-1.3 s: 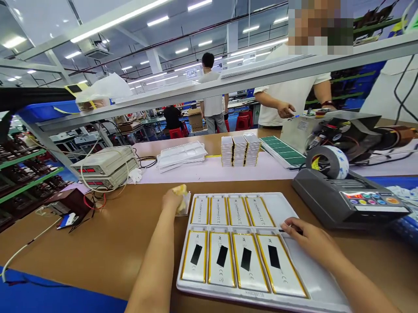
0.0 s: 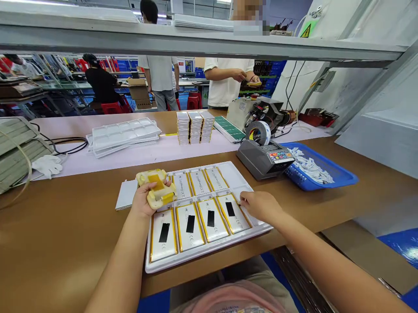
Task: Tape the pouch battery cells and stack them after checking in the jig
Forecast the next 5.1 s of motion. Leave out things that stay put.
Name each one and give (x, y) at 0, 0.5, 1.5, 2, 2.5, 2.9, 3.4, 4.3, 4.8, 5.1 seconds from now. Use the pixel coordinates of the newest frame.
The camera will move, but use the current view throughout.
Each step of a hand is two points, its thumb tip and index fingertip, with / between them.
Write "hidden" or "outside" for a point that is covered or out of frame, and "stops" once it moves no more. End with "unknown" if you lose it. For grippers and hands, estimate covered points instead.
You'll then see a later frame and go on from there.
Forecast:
yellow plastic jig: (157, 188) (163, 190) (155, 193) (155, 194) (155, 194) (155, 197) (146, 200) (128, 190) (131, 188) (127, 181)
pouch cell with black tape: (233, 212) (232, 215) (155, 186) (153, 188) (153, 188) (153, 190) hidden hidden hidden hidden
yellow-edged silver pouch cell: (216, 178) (216, 178) (216, 178) (216, 178) (212, 180) (172, 175) (142, 193) hidden hidden hidden
thin black tweezers: (243, 203) hidden hidden (222, 176) (214, 177) (206, 178) (194, 179) (223, 203) (225, 203) (223, 211)
left hand: (158, 183)/(164, 176) (147, 176)/(171, 178) (138, 177)/(159, 173) (137, 180)/(157, 176) (139, 178)/(158, 175) (138, 180)/(161, 175) (122, 189)/(151, 177) (133, 188)/(122, 181) (139, 188)/(125, 181) (136, 183)/(119, 177)
right hand: (243, 200)/(245, 204) (236, 204)/(240, 209) (222, 172)/(220, 170) (218, 172)/(222, 177) (215, 172)/(217, 177) (179, 173)/(178, 173) (189, 178)/(195, 181) (223, 198)/(222, 201) (229, 199)/(227, 199) (228, 208)/(223, 206)

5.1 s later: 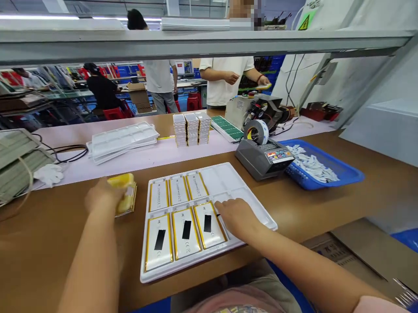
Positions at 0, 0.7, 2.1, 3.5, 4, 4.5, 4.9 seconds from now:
yellow plastic jig: (122, 189) (151, 197) (148, 203) (119, 196) (123, 195) (145, 193) (141, 198)
pouch cell with black tape: (209, 224) (184, 189) (150, 196) hidden hidden (118, 203) (118, 203)
yellow-edged silver pouch cell: (197, 184) hidden (186, 176) hidden hidden hidden hidden
thin black tweezers: (219, 215) hidden hidden (193, 194) (191, 193) (196, 227) (189, 210)
left hand: (131, 189)/(114, 185) (137, 188)/(158, 182) (131, 187)/(152, 183) (119, 195)/(110, 186) (130, 191)/(120, 188) (139, 187)/(146, 185) (134, 189)/(145, 187)
right hand: (224, 212)/(219, 210) (187, 186)/(188, 179) (184, 176)/(185, 172) (192, 187)/(195, 189) (192, 189)/(192, 187) (204, 220)/(195, 218) (186, 240)/(186, 226)

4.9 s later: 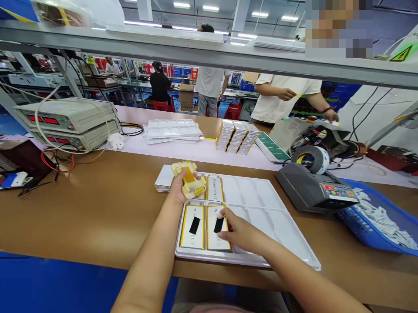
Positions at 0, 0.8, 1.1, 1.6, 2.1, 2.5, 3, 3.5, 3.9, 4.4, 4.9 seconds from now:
yellow plastic jig: (189, 179) (191, 182) (186, 180) (184, 181) (185, 181) (174, 177) (172, 167) (174, 172) (180, 168) (182, 182) (190, 190)
pouch cell with black tape: (218, 228) (191, 177) (187, 176) (185, 177) hidden hidden hidden hidden hidden (158, 176) (158, 176)
pouch cell with black tape: (193, 226) (193, 226) (193, 226) (193, 226) (193, 226) (193, 226) (193, 226) (193, 226) (193, 226) (198, 230) (191, 183)
yellow-edged silver pouch cell: (215, 189) (215, 189) (215, 189) (220, 176) (185, 176) (175, 171) hidden hidden hidden hidden hidden
thin black tweezers: (228, 206) (221, 177) (222, 186) (225, 188) (227, 191) (229, 193) (231, 193) (223, 199) (208, 228) (207, 211) (207, 197)
left hand: (186, 169)/(194, 171) (175, 167)/(195, 167) (172, 165)/(190, 165) (167, 166)/(187, 165) (162, 168)/(187, 162) (176, 172)/(177, 162) (177, 171)/(171, 159) (180, 174)/(170, 165) (181, 164)/(176, 157) (175, 175)/(185, 174) (175, 172)/(196, 171)
right hand: (223, 231)/(224, 219) (224, 174)/(223, 170) (227, 184)/(223, 179) (216, 176)/(219, 170) (207, 167)/(210, 160) (231, 189)/(230, 190) (233, 189)/(230, 187) (229, 197)/(222, 193) (215, 223)/(206, 214) (200, 237)/(198, 217) (194, 188)/(192, 169)

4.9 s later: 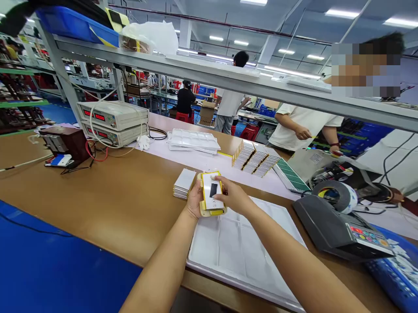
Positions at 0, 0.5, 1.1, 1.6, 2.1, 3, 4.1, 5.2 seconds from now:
yellow plastic jig: (212, 197) (197, 187) (199, 193) (199, 194) (199, 195) (198, 190) (204, 193) (194, 166)
pouch cell with black tape: (212, 190) (199, 185) (201, 190) (202, 192) (202, 192) (200, 189) hidden hidden
yellow-edged silver pouch cell: (213, 198) (213, 198) (213, 198) (213, 198) (213, 198) (213, 198) (205, 186) hidden
thin black tweezers: (223, 208) (224, 196) (221, 201) (222, 199) (224, 197) (222, 198) hidden (263, 213)
left hand: (201, 177)/(219, 180) (195, 172)/(204, 176) (197, 175)/(205, 183) (198, 176)/(205, 184) (198, 175)/(205, 184) (194, 172)/(204, 180) (192, 173)/(210, 173) (202, 166)/(196, 157)
right hand: (215, 196)/(214, 178) (228, 196)/(221, 187) (229, 200)/(223, 193) (225, 202)/(220, 194) (226, 192)/(224, 188) (226, 196)/(223, 190) (210, 185)/(207, 172) (264, 209)/(262, 213)

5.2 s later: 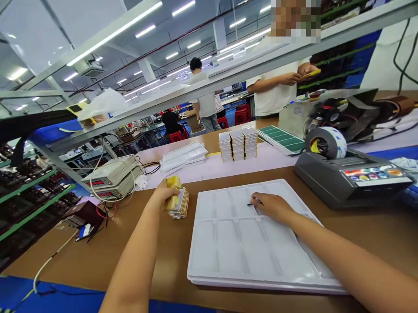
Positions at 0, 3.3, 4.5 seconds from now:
yellow plastic jig: (172, 192) hidden (206, 206)
white plastic compartment tray: (256, 230) hidden (238, 59)

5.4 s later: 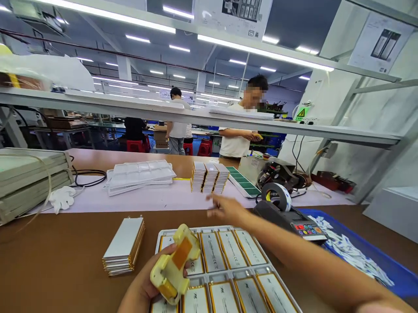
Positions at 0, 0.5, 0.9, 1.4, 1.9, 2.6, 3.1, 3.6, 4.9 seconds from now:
yellow plastic jig: (176, 263) (179, 252) stops
thin black tweezers: hidden (301, 289) (326, 245) (333, 240) (313, 259) (326, 252) (334, 247) (282, 277) (352, 265)
white-backed tape strip: hidden hidden hidden (324, 245) (302, 258) (300, 306) stops
white-backed tape strip: hidden hidden hidden hidden hidden hidden (324, 247) (271, 291) (262, 308)
left hand: (177, 244)/(188, 252) (183, 243)/(191, 243) (185, 243)/(191, 242) (186, 242)/(191, 243) (186, 243)/(192, 241) (188, 241)/(194, 241) (186, 243)/(189, 240) stops
right hand: (210, 207)/(206, 200) (299, 290)/(303, 293) (324, 247)/(322, 237) (328, 238)/(321, 226) (312, 260)/(301, 246) (300, 257)/(290, 240) (330, 238)/(324, 228) (284, 283)/(274, 274) (332, 249)/(343, 244)

